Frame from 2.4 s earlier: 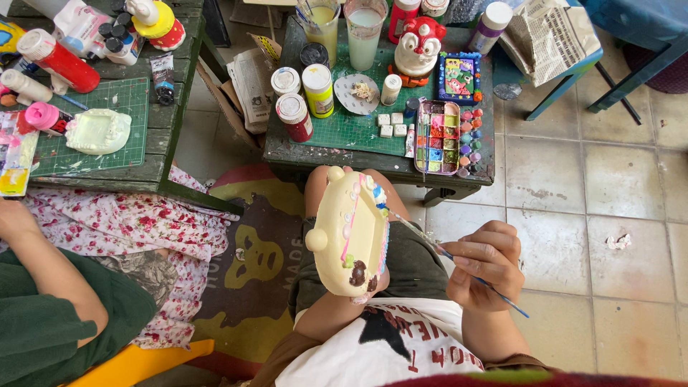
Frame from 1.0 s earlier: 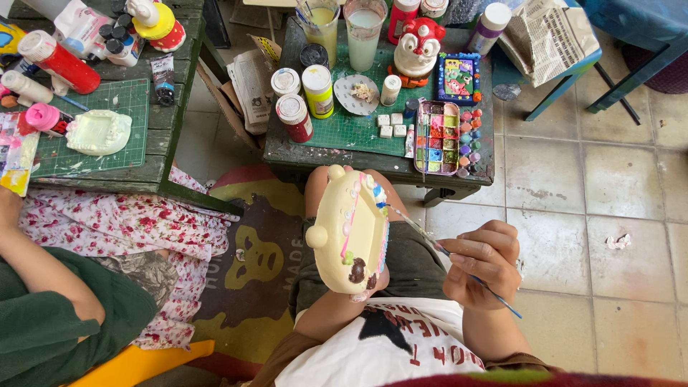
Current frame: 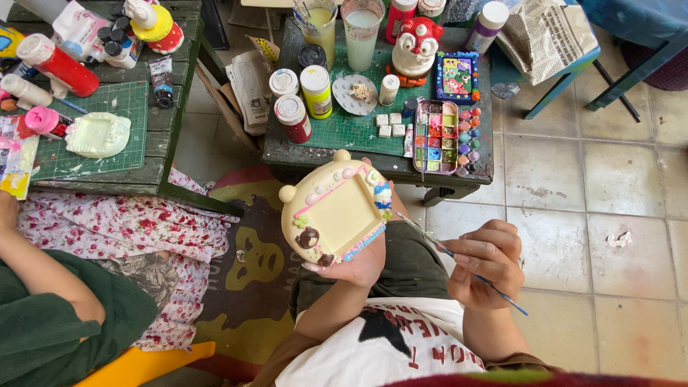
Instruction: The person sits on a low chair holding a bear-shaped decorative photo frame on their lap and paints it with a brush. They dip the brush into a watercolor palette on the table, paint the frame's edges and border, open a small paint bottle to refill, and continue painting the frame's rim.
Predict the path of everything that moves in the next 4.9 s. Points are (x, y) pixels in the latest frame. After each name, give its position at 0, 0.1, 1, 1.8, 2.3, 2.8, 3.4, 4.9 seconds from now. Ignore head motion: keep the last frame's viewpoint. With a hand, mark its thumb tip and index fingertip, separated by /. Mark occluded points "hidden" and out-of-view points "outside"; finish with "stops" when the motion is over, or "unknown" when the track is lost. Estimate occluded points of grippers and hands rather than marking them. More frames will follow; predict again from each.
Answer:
cream bear-shaped photo frame: (337, 212) (336, 212) (330, 179) (334, 174) (334, 175) (341, 176) (353, 197) (353, 217)
thin blue paintbrush: (460, 263) (459, 266) (510, 184) (464, 174) (460, 178) (487, 190) (461, 250) (456, 252)
left hand: (301, 267)/(306, 177) (303, 266)/(309, 175) (288, 204)/(307, 147) (299, 198)/(303, 148) (299, 197)/(304, 151) (307, 203)/(308, 150) (325, 250)/(334, 166) (335, 262)/(358, 203)
right hand: (459, 254)/(464, 258) (459, 255)/(463, 261) (523, 188)/(521, 189) (460, 170)/(463, 172) (456, 173)/(460, 175) (495, 191)/(495, 191) (459, 248)/(468, 246) (450, 245)/(458, 245)

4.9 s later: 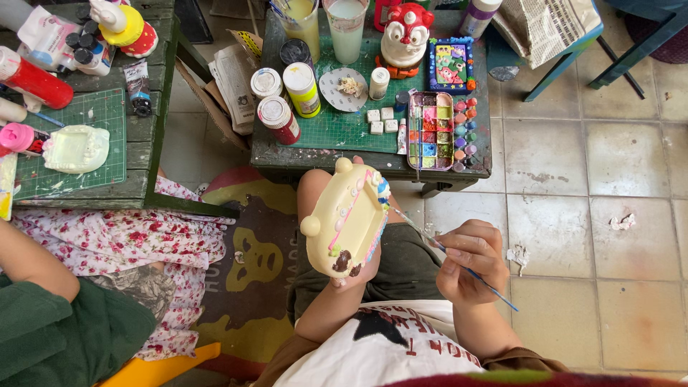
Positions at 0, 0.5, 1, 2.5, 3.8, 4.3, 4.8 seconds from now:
cream bear-shaped photo frame: (347, 219) (346, 220) (346, 220) (339, 216) (343, 216) (338, 210) (335, 204)
left hand: (330, 268)/(351, 205) (331, 266)/(351, 204) (332, 266)/(350, 203) (320, 283)/(319, 189) (329, 276)/(329, 198) (309, 266)/(308, 174) (298, 253)/(288, 177)

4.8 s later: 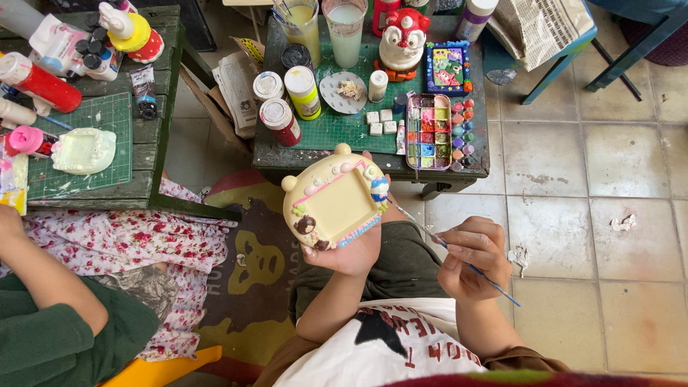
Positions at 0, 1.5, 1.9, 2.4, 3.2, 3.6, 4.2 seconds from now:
cream bear-shaped photo frame: (335, 201) (337, 176) (337, 168) (339, 172) (344, 174) (345, 170) (346, 185)
thin blue paintbrush: (453, 252) (517, 175) (495, 169) (465, 171) (467, 171) (497, 187) (466, 236)
left hand: (299, 249)/(289, 175) (294, 202)/(305, 145) (299, 180)/(325, 140) (304, 180)/(326, 147) (309, 181)/(331, 148) (306, 189)/(319, 144) (298, 211)/(312, 148)
right hand: (448, 244)/(455, 246) (522, 176)/(520, 173) (495, 166)/(495, 167) (460, 167)/(462, 168) (462, 167)/(465, 169) (501, 185)/(502, 187) (466, 230)/(474, 231)

